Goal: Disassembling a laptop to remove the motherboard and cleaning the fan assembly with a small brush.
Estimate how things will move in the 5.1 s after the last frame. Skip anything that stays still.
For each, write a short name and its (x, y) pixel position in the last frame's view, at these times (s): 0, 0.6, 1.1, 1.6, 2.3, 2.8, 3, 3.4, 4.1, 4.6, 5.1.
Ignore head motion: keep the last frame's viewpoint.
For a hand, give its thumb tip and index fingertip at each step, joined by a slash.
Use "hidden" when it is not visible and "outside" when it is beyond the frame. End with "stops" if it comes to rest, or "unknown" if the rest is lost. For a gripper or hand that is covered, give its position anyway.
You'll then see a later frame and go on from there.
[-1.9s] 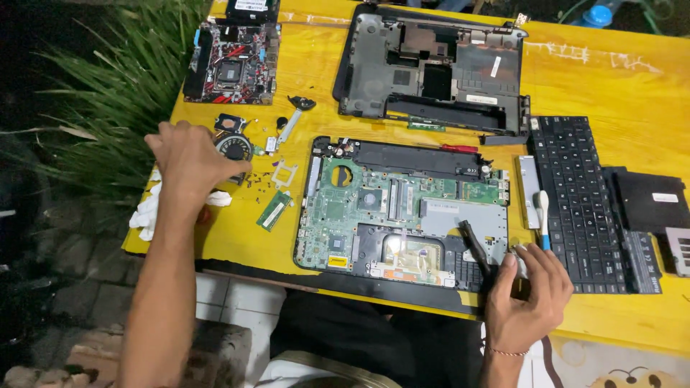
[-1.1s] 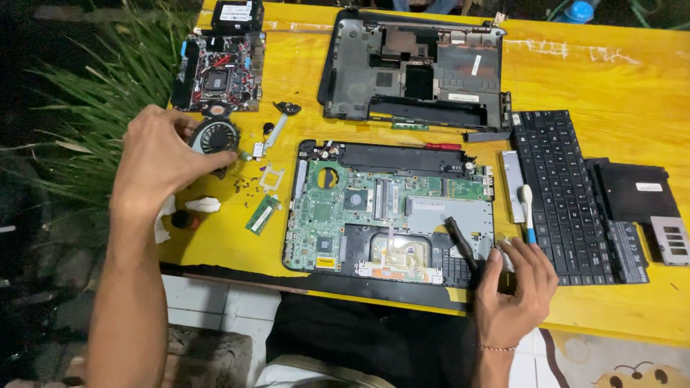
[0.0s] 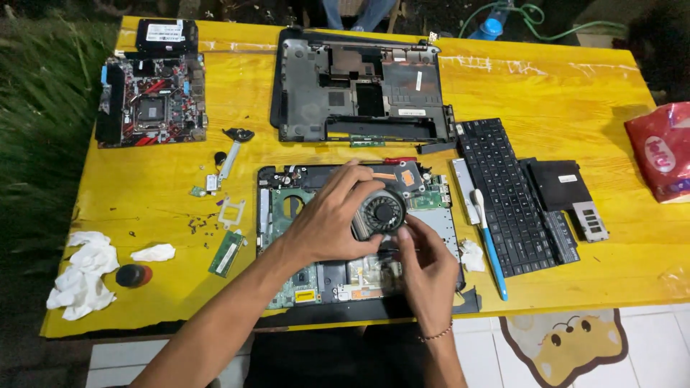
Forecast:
laptop cooling fan with copper heat pipe: (382, 210) (373, 209) (375, 196) (376, 192) (369, 182) (374, 186) (378, 194) (376, 191) (375, 186) (373, 182) (369, 180)
blue and white toothbrush: (489, 245) (489, 245) (480, 233) (483, 234) (415, 225) (412, 229) (398, 228) (395, 225) (399, 229) (394, 230) (401, 234)
left hand: (381, 236)/(384, 186) (373, 211)/(379, 187) (372, 200)/(373, 189) (368, 192)/(367, 182) (358, 183)/(359, 166) (361, 185)/(364, 172) (365, 192)/(369, 179) (363, 189)/(368, 180) (362, 185)/(363, 175) (358, 184)/(355, 172) (355, 182)/(352, 168)
right hand: (400, 234)/(405, 217) (390, 222)/(384, 215) (462, 233)/(471, 227) (485, 247)/(494, 240) (428, 242)/(422, 220) (423, 248)/(421, 226) (408, 247)/(403, 223) (405, 242)/(399, 220) (398, 253)/(404, 229) (398, 249)/(401, 229) (405, 249)/(406, 231)

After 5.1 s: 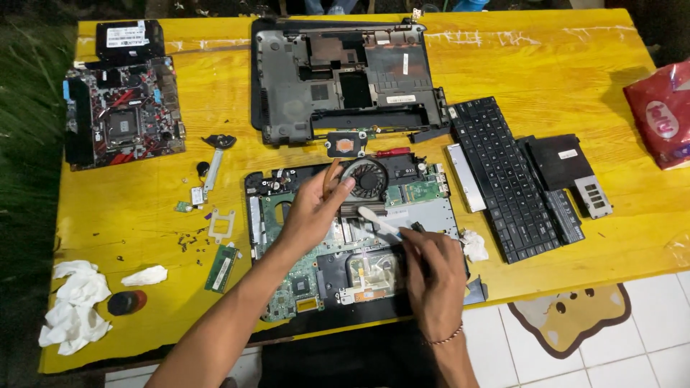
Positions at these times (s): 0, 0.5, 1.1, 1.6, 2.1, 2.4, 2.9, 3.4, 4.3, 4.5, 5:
laptop cooling fan with copper heat pipe: (362, 178) (356, 174) (356, 172) (363, 182) (364, 184) (361, 181) (362, 181) (364, 184) (372, 196) (374, 200) (370, 193)
blue and white toothbrush: (400, 236) (410, 234) (456, 238) (425, 235) (424, 234) (420, 242) (426, 242) (435, 244) (429, 242) (431, 236) (422, 250)
left hand: (347, 183)/(343, 166) (343, 179)/(338, 168) (340, 178)/(336, 161) (348, 183)/(345, 167) (349, 187)/(346, 169) (346, 185)/(343, 168) (348, 186)/(343, 167) (347, 186)/(345, 168) (360, 196)/(363, 178) (364, 200)/(364, 179) (358, 193)/(352, 172)
right hand: (405, 248)/(405, 230) (415, 246)/(414, 230) (457, 246)/(456, 233) (427, 243)/(424, 229) (430, 242)/(426, 230) (428, 251)/(421, 240) (432, 251)/(428, 239) (440, 254)/(437, 242) (432, 254)/(433, 239) (432, 251)/(436, 232) (423, 265)/(424, 247)

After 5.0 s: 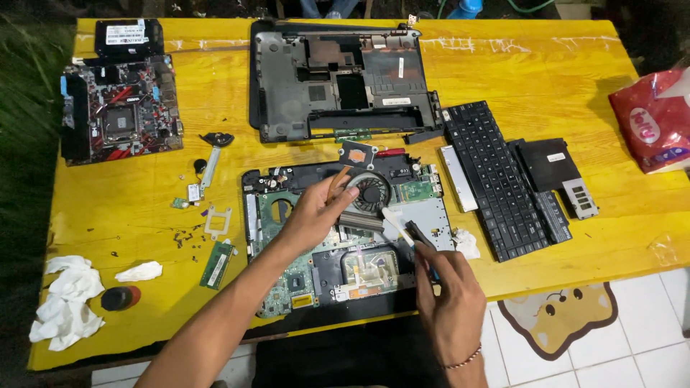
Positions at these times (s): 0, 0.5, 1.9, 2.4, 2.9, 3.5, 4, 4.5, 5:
laptop cooling fan with copper heat pipe: (365, 192) (368, 197) (370, 203) (378, 210) stops
blue and white toothbrush: (416, 247) (415, 236) (390, 240) (426, 205) (431, 178) (435, 187) (437, 195) (425, 214) (429, 215)
left hand: (354, 191)/(349, 171) (358, 194)/(351, 173) (365, 201)/(361, 179) (368, 212)/(369, 195) (369, 215)/(373, 222) (367, 215)/(370, 222) (363, 210)/(368, 217) (367, 209)/(369, 190) (369, 206)/(367, 184)
right hand: (417, 262)/(419, 244) (416, 249)/(418, 239) (391, 253)/(391, 237) (430, 218)/(430, 199) (441, 187)/(434, 177) (444, 197)/(434, 184) (442, 204)/(436, 190) (428, 226)/(427, 209) (429, 226)/(431, 209)

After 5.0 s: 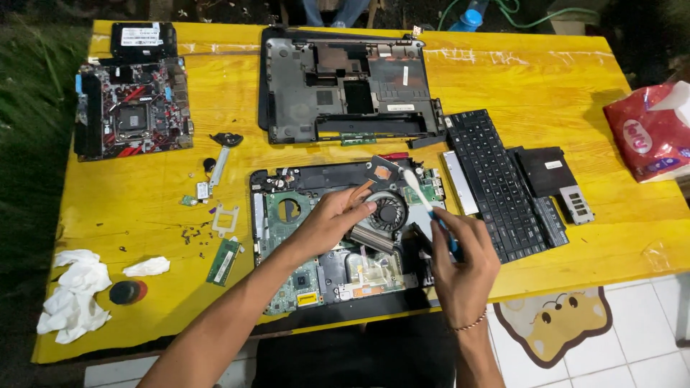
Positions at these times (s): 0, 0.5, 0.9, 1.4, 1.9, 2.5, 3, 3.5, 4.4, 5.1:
laptop cooling fan with copper heat pipe: (382, 210) (382, 214) (382, 212) (381, 212) (382, 214) (386, 215) (388, 218) (390, 210) (376, 189) (374, 186)
blue and white toothbrush: (433, 214) (438, 214) (427, 225) (428, 231) (421, 230) (400, 233) (396, 237) (401, 231) (385, 253) (376, 247)
left hand: (374, 206)/(372, 186) (373, 208)/(374, 187) (373, 207)/(373, 185) (373, 207)/(373, 183) (375, 210)/(376, 187) (373, 215)/(368, 224) (380, 220)/(378, 229) (376, 212)/(381, 210) (347, 187)/(350, 169) (343, 181)/(349, 165)
right hand: (434, 225)/(436, 209) (440, 222)/(441, 208) (431, 237)/(431, 221) (432, 240)/(433, 225) (423, 241)/(427, 225) (404, 245)/(403, 226) (398, 249)/(398, 229) (403, 243)/(402, 222) (387, 271)/(389, 248) (378, 265)/(379, 247)

